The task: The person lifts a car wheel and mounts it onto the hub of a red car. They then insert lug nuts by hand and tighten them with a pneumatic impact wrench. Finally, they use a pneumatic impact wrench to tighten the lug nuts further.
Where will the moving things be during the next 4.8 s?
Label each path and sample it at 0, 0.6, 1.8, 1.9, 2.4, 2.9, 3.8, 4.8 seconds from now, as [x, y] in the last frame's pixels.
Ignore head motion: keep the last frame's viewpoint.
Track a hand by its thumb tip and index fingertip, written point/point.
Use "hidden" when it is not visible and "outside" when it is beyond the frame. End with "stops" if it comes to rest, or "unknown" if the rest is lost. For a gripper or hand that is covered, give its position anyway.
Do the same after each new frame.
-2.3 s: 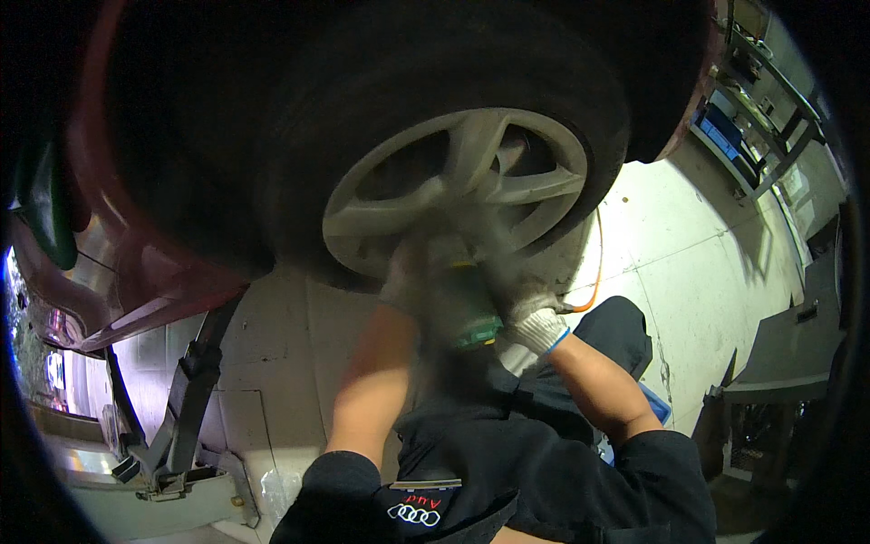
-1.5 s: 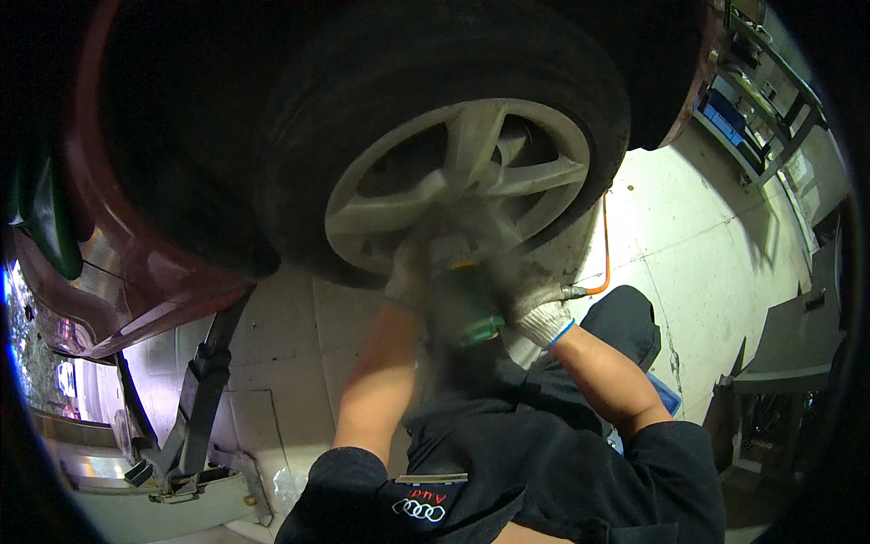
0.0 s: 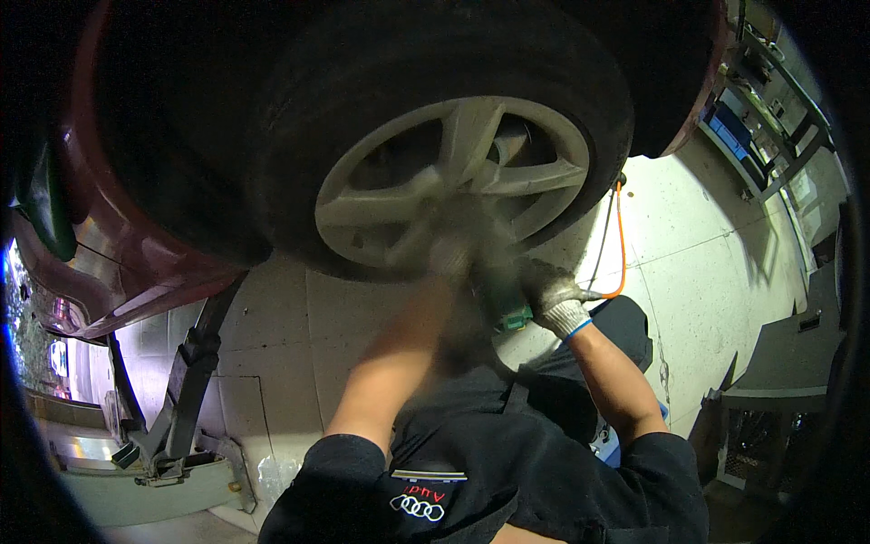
green pneumatic impact wrench with orange hose: [500, 292] [502, 296] [495, 275] [499, 276] [496, 280] [487, 331] [465, 299] [516, 285]
left hand: [470, 247]/[466, 234] [478, 244]/[474, 239] [448, 199]/[470, 197] [454, 198]/[477, 195] [462, 191]/[475, 188] [469, 258]/[481, 252] [449, 248]/[445, 232] [480, 249]/[489, 220]
right hand: [528, 287]/[528, 269] [530, 294]/[526, 270] [503, 276]/[492, 259] [525, 256]/[492, 254] [511, 274]/[505, 259] [497, 330]/[504, 300] [481, 289]/[480, 263] [523, 295]/[537, 271]

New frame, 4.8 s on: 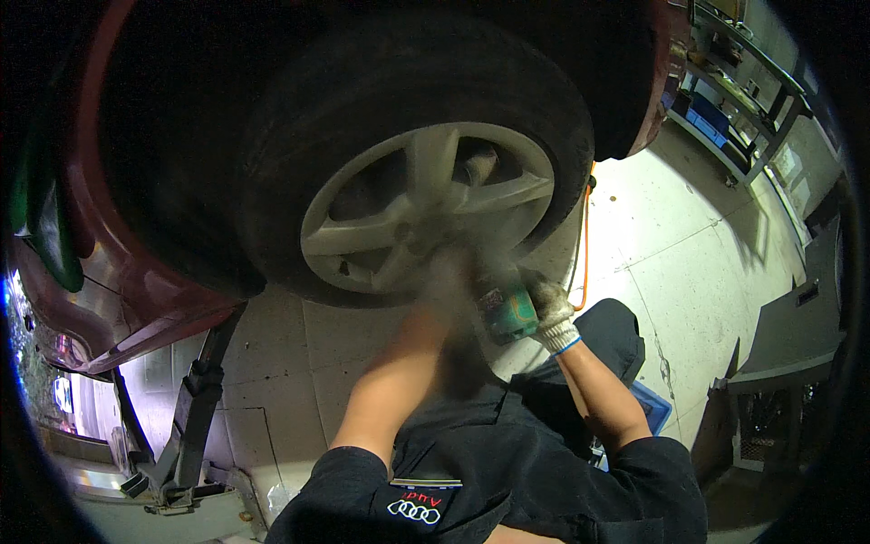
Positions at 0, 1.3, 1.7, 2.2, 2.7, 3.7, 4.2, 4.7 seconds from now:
green pneumatic impact wrench with orange hose: [502, 299] [504, 294] [488, 294] [498, 291] [462, 320] [447, 306] [489, 325] [488, 305]
left hand: [463, 267]/[469, 239] [475, 257]/[468, 239] [459, 234]/[459, 233] [469, 221]/[466, 232] [428, 262]/[431, 251] [411, 234]/[419, 237] [474, 286]/[467, 265] [453, 261]/[454, 253]
right hand: [508, 308]/[521, 283] [510, 293]/[505, 274] [501, 310]/[506, 280] [512, 302]/[513, 271] [480, 323]/[475, 288] [472, 303]/[472, 279] [497, 326]/[497, 292] [518, 315]/[518, 295]

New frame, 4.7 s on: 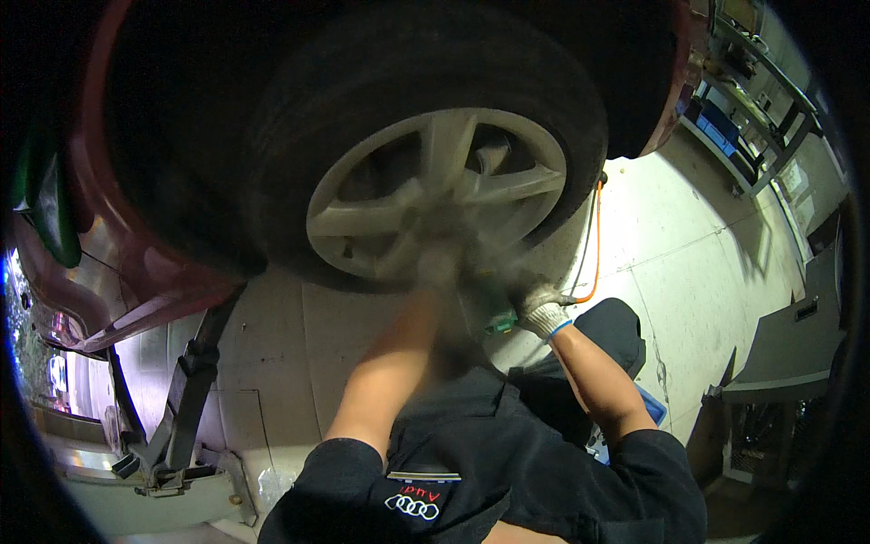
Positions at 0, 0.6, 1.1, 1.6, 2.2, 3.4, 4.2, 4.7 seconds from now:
green pneumatic impact wrench with orange hose: [489, 296] [508, 315] [496, 286] [506, 275] [485, 318] [529, 345] [589, 467] [649, 441]
left hand: [458, 250]/[459, 242] [474, 265]/[463, 248] [434, 206]/[457, 201] [458, 195]/[457, 206] [452, 259]/[457, 255] [504, 279]/[508, 272] [584, 296]/[578, 305] [656, 308]/[638, 300]
right hand: [519, 308]/[520, 288] [518, 316]/[523, 284] [517, 274]/[499, 265] [507, 276]/[505, 259] [496, 329]/[496, 286] [580, 338]/[573, 314] [600, 482]/[600, 481] [652, 494]/[646, 494]

